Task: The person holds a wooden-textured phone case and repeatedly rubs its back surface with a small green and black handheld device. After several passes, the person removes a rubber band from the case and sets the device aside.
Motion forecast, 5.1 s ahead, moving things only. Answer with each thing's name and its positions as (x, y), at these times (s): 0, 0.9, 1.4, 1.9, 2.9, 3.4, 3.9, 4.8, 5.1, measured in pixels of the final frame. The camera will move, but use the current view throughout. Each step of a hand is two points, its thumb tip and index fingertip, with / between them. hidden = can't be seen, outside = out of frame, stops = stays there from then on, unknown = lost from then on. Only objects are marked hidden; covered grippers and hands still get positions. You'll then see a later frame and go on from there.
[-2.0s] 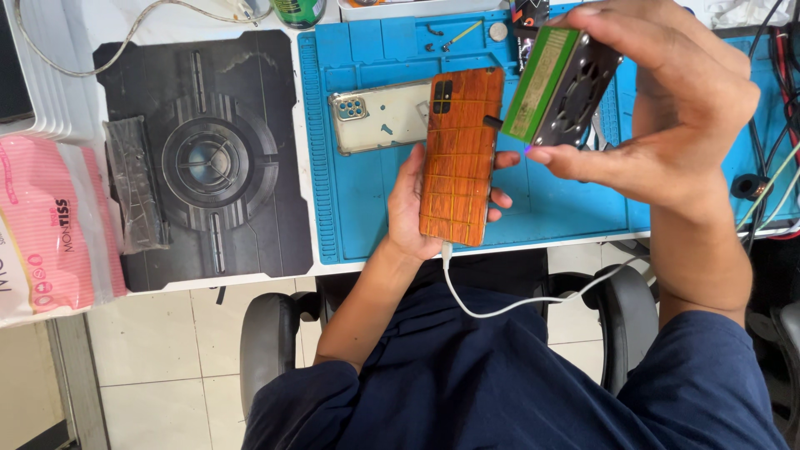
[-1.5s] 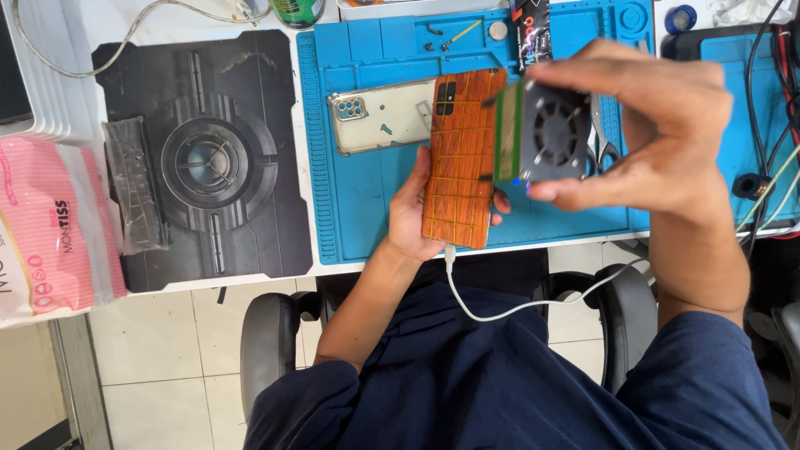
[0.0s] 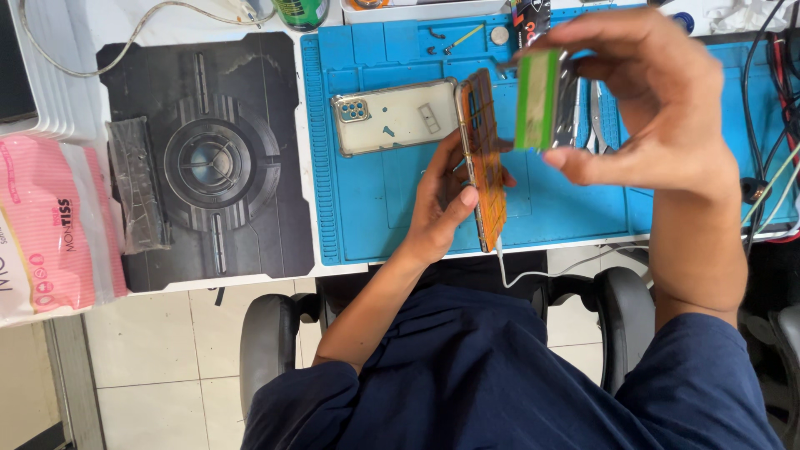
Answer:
wood-textured phone: (484, 160) (490, 162) (489, 161) (467, 142) (450, 135) (448, 133) (453, 136) (460, 135) (448, 132)
green and black fan device: (546, 100) (562, 110) (560, 100) (533, 107) (503, 139) (530, 168) (500, 132) (536, 66) (492, 174)
white charging cable: (531, 274) (530, 264) (527, 266) (515, 295) (534, 282) (530, 288) (534, 284) (522, 278) (514, 277)
left hand: (472, 195)/(477, 127) (490, 204)/(480, 121) (484, 202)/(480, 122) (420, 155)/(493, 155) (415, 154)/(466, 132) (406, 148)/(467, 111) (418, 151)/(474, 135) (424, 155)/(477, 130) (416, 152)/(464, 133)
right hand: (549, 155)/(563, 36) (567, 154)/(594, 37) (556, 150)/(586, 35) (533, 154)/(548, 53) (512, 188)/(501, 93) (543, 212)/(510, 135) (512, 180)/(506, 89) (524, 128)/(551, 22) (499, 200)/(483, 120)

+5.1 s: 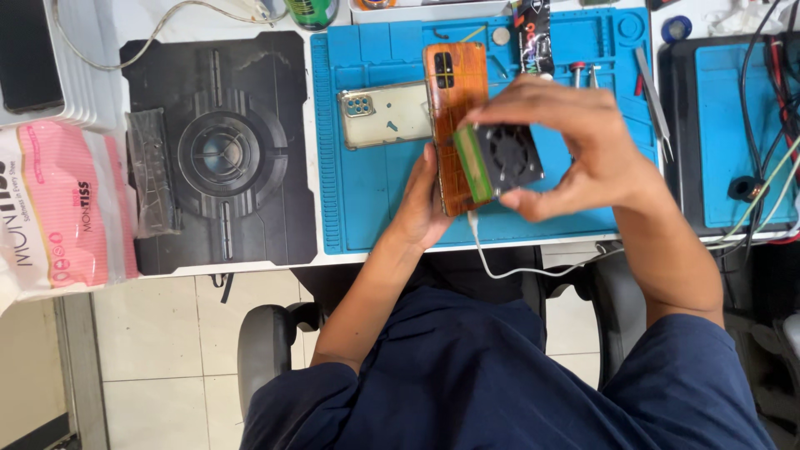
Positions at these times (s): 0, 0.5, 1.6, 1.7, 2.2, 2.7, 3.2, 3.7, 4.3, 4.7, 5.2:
wood-textured phone: (456, 127) (470, 131) (465, 115) (464, 130) (471, 119) (463, 129) (460, 125) (485, 142) (476, 132) (479, 146) (466, 149)
green and black fan device: (498, 161) (535, 76) (480, 161) (508, 84) (465, 197) (476, 202) (487, 207) (543, 45) (492, 150) (532, 98) (502, 142)
left hand: (425, 145)/(472, 129) (433, 147)/(490, 125) (422, 144)/(476, 134) (421, 143)/(481, 143) (425, 146)/(489, 138) (416, 136)/(485, 115) (417, 141)/(482, 117) (439, 162)/(499, 150) (440, 154)/(493, 144) (439, 157)/(498, 150) (441, 162)/(496, 151)
right hand: (504, 188)/(490, 108) (544, 124)/(527, 37) (469, 206)/(458, 138) (471, 149)/(497, 54) (455, 233)/(455, 156) unknown

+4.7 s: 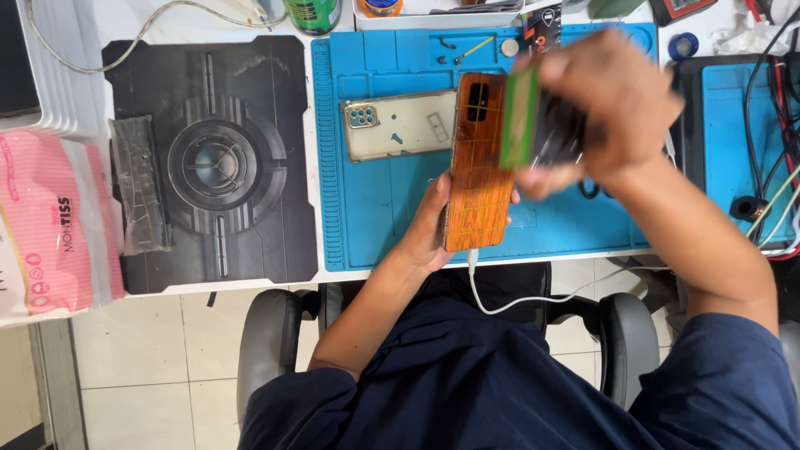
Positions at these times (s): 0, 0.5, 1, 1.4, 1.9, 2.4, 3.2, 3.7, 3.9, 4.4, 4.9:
wood-textured phone: (480, 161) (467, 163) (474, 151) (482, 165) (489, 119) (472, 142) (445, 146) (494, 190) (502, 179) (460, 152) (500, 180)
green and black fan device: (541, 121) (510, 167) (476, 271) (554, 116) (496, 199) (480, 239) (518, 189) (534, 137) (572, 84) (514, 231) (555, 117)
left hand: (440, 174)/(499, 164) (442, 178)/(496, 165) (426, 172)/(499, 151) (436, 183)/(499, 180) (436, 169)/(489, 166) (421, 165)/(486, 150) (399, 163)/(467, 128) (457, 196)/(509, 167) (454, 206)/(513, 170) (406, 173)/(486, 137) (456, 198)/(516, 175)
right hand: (506, 174)/(545, 71) (484, 216)/(507, 121) (469, 305)/(459, 229) (513, 174)/(560, 70) (475, 239)/(486, 149) (465, 270)/(463, 189) (495, 226)/(511, 143) (502, 188)/(539, 82) (533, 143)/(585, 27) (489, 266)/(503, 185) (527, 169)/(571, 63)

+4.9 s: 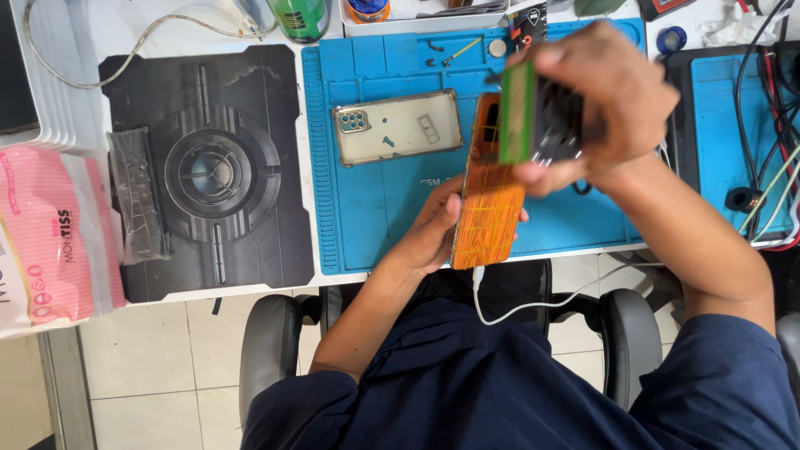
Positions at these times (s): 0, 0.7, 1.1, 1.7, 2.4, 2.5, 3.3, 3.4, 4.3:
wood-textured phone: (492, 180) (479, 166) (472, 141) (460, 168) (485, 184) (471, 218) (455, 179) (478, 139) (474, 160)
green and black fan device: (540, 116) (564, 85) (475, 245) (510, 140) (536, 116) (508, 170) (502, 164) (478, 230) (464, 265)
left hand: (448, 199)/(508, 175) (425, 180)/(498, 161) (422, 171)/(493, 159) (418, 180)/(487, 175) (433, 205)/(502, 185) (431, 192)/(498, 180) (422, 185)/(482, 167) (422, 182)/(483, 164) (418, 183)/(487, 176)
right hand: (516, 167)/(553, 62) (522, 130)/(574, 40) (464, 282)/(458, 200) (480, 196)/(500, 94) (493, 177)/(525, 74) (480, 220)/(493, 124) (471, 218)/(488, 124) (459, 268)/(457, 183) (455, 300)/(444, 224)

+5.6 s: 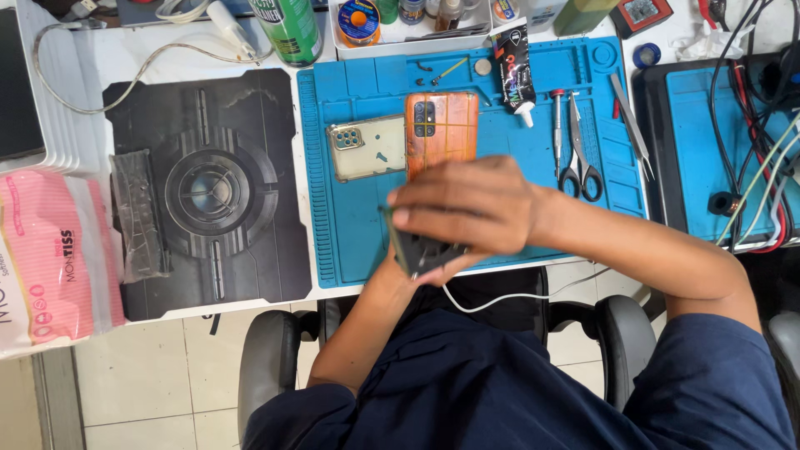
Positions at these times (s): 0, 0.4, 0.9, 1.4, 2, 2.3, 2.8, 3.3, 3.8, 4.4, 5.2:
wood-textured phone: (442, 145) (442, 176) (419, 169) (462, 192) (448, 170) (454, 193) (453, 140) (447, 182) (453, 188) (427, 166) (455, 150)
green and black fan device: (428, 243) (482, 108) (475, 238) (504, 142) (451, 265) (492, 145) (454, 235) (493, 150) (489, 138) (485, 236) (485, 220)
white charging cable: (495, 300) (495, 307) (496, 302) (497, 306) (499, 305) (497, 307) (498, 304) (499, 309) (499, 307) (522, 293) (519, 303)
left hand: (425, 202)/(461, 185) (394, 191)/(462, 183) (374, 186)/(446, 149) (422, 200)/(479, 194) (400, 186)/(474, 173) (414, 199)/(475, 194) (404, 187)/(465, 177) (407, 192)/(472, 182) (406, 196)/(476, 192) (390, 197)/(441, 140) (418, 207)/(476, 171)
right hand: (415, 277)/(399, 203) (439, 154)/(478, 61) (454, 273)/(460, 198) (468, 193)/(503, 95) (437, 290)/(431, 226) (454, 197)/(482, 109) (434, 268)/(435, 193) (465, 200)/(492, 108) (456, 192)/(484, 97) (468, 269)/(472, 192) (465, 261)/(470, 179)

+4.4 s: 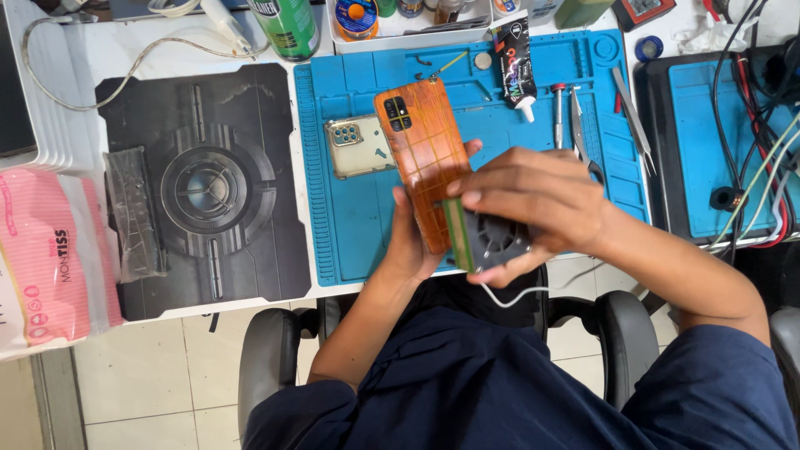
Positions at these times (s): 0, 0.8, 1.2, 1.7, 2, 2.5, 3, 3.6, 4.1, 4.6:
wood-textured phone: (428, 165) (456, 149) (464, 133) (445, 176) (437, 171) (466, 183) (456, 150) (465, 187) (448, 183) (449, 138)
green and black fan device: (486, 235) (486, 219) (477, 206) (527, 137) (498, 245) (520, 111) (479, 223) (529, 121) (491, 178) (463, 213)
white charging cable: (522, 292) (519, 303) (516, 308) (515, 309) (520, 302) (522, 295) (523, 300) (519, 307) (518, 305) (520, 299)
left hand: (390, 196)/(441, 139) (418, 206)/(477, 170) (424, 208)/(479, 180) (397, 196)/(471, 157) (394, 197)/(462, 147) (430, 219)/(476, 175) (416, 215)/(470, 170) (416, 219)/(488, 181) (414, 213)/(474, 177) (407, 202)/(466, 167)
right hand: (468, 269)/(472, 191) (466, 260)/(471, 178) (450, 247)/(458, 164) (497, 183)/(530, 94) (481, 275)/(493, 204) (480, 173)/(538, 61) (461, 261)/(469, 179) (492, 172)/(538, 73) (463, 230)/(483, 136) (443, 249)/(450, 167)

